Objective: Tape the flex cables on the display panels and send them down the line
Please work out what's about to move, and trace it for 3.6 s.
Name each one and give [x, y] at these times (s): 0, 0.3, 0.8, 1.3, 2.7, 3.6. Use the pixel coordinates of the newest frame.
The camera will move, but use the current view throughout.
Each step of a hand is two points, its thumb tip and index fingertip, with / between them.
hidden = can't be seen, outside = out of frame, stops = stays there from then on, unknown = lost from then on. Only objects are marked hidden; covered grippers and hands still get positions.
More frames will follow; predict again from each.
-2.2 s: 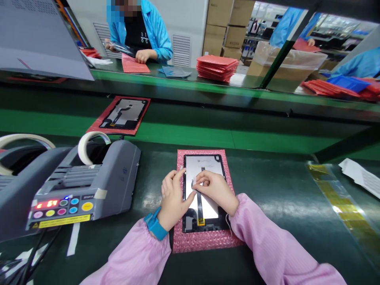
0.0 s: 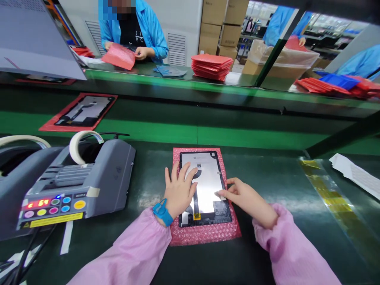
display panel on pink bubble wrap: [204, 188] [200, 167] [197, 126] [188, 125] [162, 125] [162, 125]
white tape strip: [198, 165] [193, 149] hidden hidden hidden hidden
left hand: [194, 182]/[198, 171] [180, 168]/[181, 156] [175, 169]/[177, 161] [184, 178]/[193, 168] [185, 172]/[185, 165] [42, 258]/[69, 268]
right hand: [217, 190]/[223, 186] [215, 164]/[216, 163] [211, 128]/[217, 122] [201, 140]/[198, 134] [217, 148]/[213, 147] [220, 157]/[220, 148]

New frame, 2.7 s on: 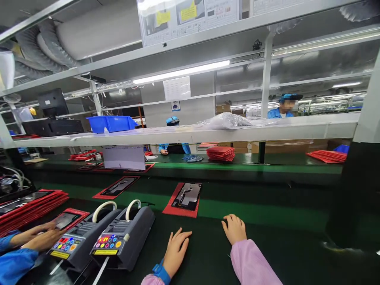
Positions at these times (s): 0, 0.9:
left hand: [190, 239]/[193, 234] [101, 274]/outside
right hand: [225, 221]/[223, 220] [224, 230]/[228, 222]

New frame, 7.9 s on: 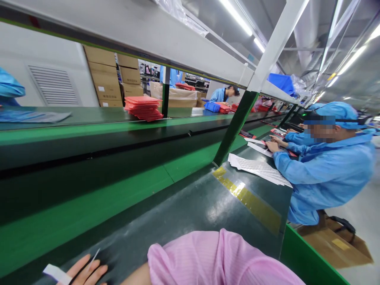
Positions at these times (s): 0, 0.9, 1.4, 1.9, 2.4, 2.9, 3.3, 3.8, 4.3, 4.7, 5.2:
white tape strip: hidden [56, 283] outside outside outside [53, 284] outside outside outside outside outside
white tape strip: hidden [97, 262] [95, 267] [91, 269] [94, 268] [93, 266] [97, 259] [98, 267] outside outside [98, 283]

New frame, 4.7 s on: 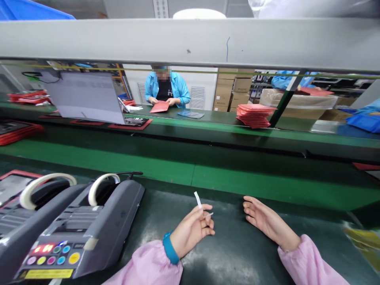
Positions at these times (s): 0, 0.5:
left hand: [205, 211]/[209, 208] [210, 217]/[212, 207]

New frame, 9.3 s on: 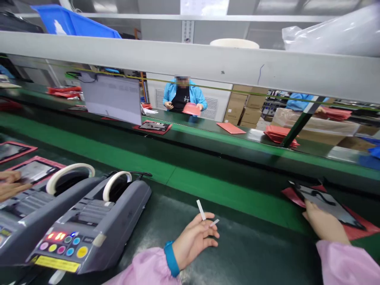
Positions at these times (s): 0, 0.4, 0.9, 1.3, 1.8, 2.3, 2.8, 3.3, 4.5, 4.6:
display panel on pink bubble wrap: [325, 204] [227, 228] [228, 228] [233, 232] [225, 245] stops
white tape strip: [201, 210] [180, 199] [177, 229] [174, 221] [203, 239] [223, 223] [213, 232] [213, 232] hidden hidden
white tape strip: [215, 222] [192, 197] [194, 217] [189, 208] [206, 224] hidden hidden hidden [227, 210] [224, 214]
left hand: [209, 223]/[210, 206] [198, 213]/[191, 195] [201, 247]/[191, 217] [191, 230]/[189, 210] [200, 251]/[216, 248] [204, 249]/[215, 240] [204, 232]/[213, 227] [212, 238]/[211, 231] [213, 228]/[221, 220] [218, 231]/[225, 225]
right hand: [305, 209]/[298, 204] outside/[228, 264] [247, 252]/[247, 237] [256, 261]/[251, 238] [238, 251]/[234, 234] [220, 221]/[223, 227] [211, 230]/[212, 234] [212, 229]/[212, 233] [229, 206]/[232, 217] [228, 209]/[231, 219]

